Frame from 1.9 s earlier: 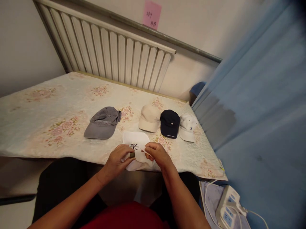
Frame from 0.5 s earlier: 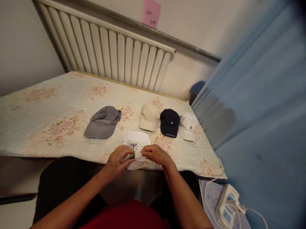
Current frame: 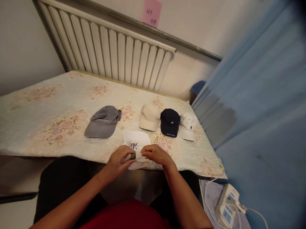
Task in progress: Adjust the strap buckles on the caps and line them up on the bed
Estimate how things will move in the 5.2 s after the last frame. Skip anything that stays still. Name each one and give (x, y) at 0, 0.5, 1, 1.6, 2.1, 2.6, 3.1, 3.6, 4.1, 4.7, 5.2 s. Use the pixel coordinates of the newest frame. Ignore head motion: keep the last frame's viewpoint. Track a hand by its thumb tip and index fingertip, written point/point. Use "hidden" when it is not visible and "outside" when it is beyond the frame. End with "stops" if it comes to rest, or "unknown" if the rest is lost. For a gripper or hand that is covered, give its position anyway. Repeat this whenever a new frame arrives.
left hand: (135, 159)/(136, 153) (136, 159)/(136, 155) (135, 160)/(136, 155) (135, 159)/(136, 154) (131, 164)/(136, 155) (128, 164)/(134, 153) (134, 161)/(135, 161) (133, 160)/(132, 161) (128, 159)/(124, 161) (131, 159)/(127, 163) (132, 160)/(130, 164)
right hand: (143, 155)/(142, 158) (141, 155)/(141, 158) (137, 156)/(137, 159) (137, 156)/(136, 157) (138, 158)/(139, 162) (140, 159)/(141, 162) (141, 159)/(141, 163) (141, 160)/(141, 163) (148, 157)/(146, 155) (147, 154)/(145, 153) (154, 148)/(153, 147)

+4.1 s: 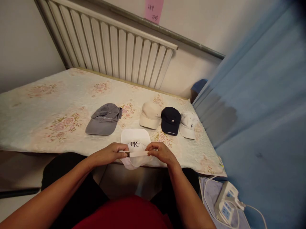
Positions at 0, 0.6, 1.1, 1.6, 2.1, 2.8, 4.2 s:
white cap with black CK logo: (136, 148) (135, 148) (137, 149) (139, 149) (135, 149) (132, 151) (141, 133)
left hand: (129, 155)/(125, 157) (132, 156)/(127, 160) (133, 156)/(131, 161) (134, 158)/(131, 161) (142, 160)/(143, 159) (140, 149)/(144, 149) (128, 136)/(131, 124)
right hand: (149, 154)/(146, 152) (148, 151)/(146, 150) (155, 146)/(154, 144) (156, 153)/(154, 147) (152, 152)/(150, 145) (153, 150)/(151, 142) (158, 145)/(154, 141)

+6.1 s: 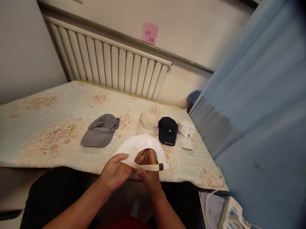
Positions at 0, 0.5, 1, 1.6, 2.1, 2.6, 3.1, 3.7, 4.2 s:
white cap with black CK logo: (140, 148) (144, 146) (143, 146) (142, 146) (148, 148) (144, 148) (142, 150) stops
left hand: (130, 156)/(137, 141) (129, 150)/(134, 141) (125, 148)/(131, 140) (120, 145)/(128, 140) (133, 147)/(140, 141) (125, 145)/(132, 139) (133, 152)/(137, 146) (131, 152)/(131, 141) (121, 149)/(122, 139)
right hand: (136, 168)/(142, 152) (160, 151)/(153, 148) (156, 154)/(151, 148) (165, 150)/(159, 147) (148, 155)/(149, 145) (157, 152)/(156, 144) (148, 157)/(150, 148) (147, 158)/(151, 147) (151, 156)/(152, 146)

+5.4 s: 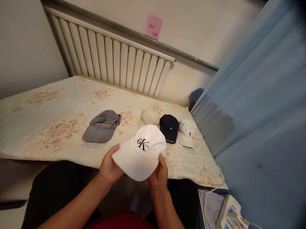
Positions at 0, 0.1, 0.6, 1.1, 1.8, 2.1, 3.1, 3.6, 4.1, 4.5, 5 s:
white cap with black CK logo: (142, 151) (143, 152) (144, 157) (141, 160) (133, 151) (127, 148) (125, 143) (125, 142) (122, 146) stops
left hand: (123, 146)/(130, 142) (124, 147)/(131, 143) (132, 148)/(140, 149) (132, 148)/(140, 153) (126, 139)/(135, 146) (121, 138)/(130, 144) (118, 136)/(125, 134) (117, 137)/(125, 134) (109, 132)/(119, 130) (109, 132)/(114, 131) (110, 132)/(118, 129)
right hand: (158, 152)/(152, 147) (157, 153)/(152, 148) (160, 155)/(153, 152) (156, 156)/(149, 153) (146, 149)/(142, 147) (141, 147)/(138, 145) (133, 152)/(134, 148) (134, 152)/(134, 149) stops

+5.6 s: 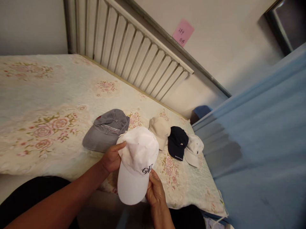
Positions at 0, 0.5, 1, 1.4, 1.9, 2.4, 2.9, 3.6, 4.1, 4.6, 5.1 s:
white cap with black CK logo: (137, 163) (137, 163) (138, 163) (138, 162) (139, 162) (140, 161) (138, 157) (141, 153) (143, 152) (145, 152) (148, 151)
left hand: (128, 143)/(135, 143) (129, 145)/(138, 141) (131, 146)/(140, 143) (134, 147)/(143, 147) (135, 149)/(143, 149) (136, 151)/(142, 150) (133, 146)/(139, 147) (130, 141)/(135, 135) (130, 141)/(135, 134) (135, 149)/(143, 148) (133, 154)/(140, 142)
right hand: (149, 173)/(149, 168) (149, 172)/(148, 167) (150, 172)/(149, 167) (150, 172)/(150, 167) (151, 172)/(150, 166) (154, 170)/(151, 165) (157, 174)/(147, 167) (150, 173)/(149, 167) (157, 172)/(153, 166) (146, 165)/(144, 158) (153, 164)/(150, 159)

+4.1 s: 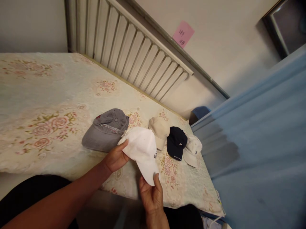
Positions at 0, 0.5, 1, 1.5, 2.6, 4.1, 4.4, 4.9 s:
white cap with black CK logo: (142, 152) (145, 152) (148, 151) (150, 153) (151, 156) (147, 161) (150, 162) (153, 162)
left hand: (130, 140)/(135, 134) (134, 148)/(143, 147) (133, 153)/(140, 141) (134, 148)/(139, 142) (135, 152)/(141, 146) (132, 145)/(136, 143) (133, 148)/(138, 146) (133, 148)/(138, 145)
right hand: (156, 171)/(153, 166) (146, 165)/(143, 158) (152, 163)/(150, 159) (153, 163)/(151, 157) (149, 166)/(148, 157) (149, 172)/(155, 159) (147, 175)/(155, 162) (147, 177)/(155, 163)

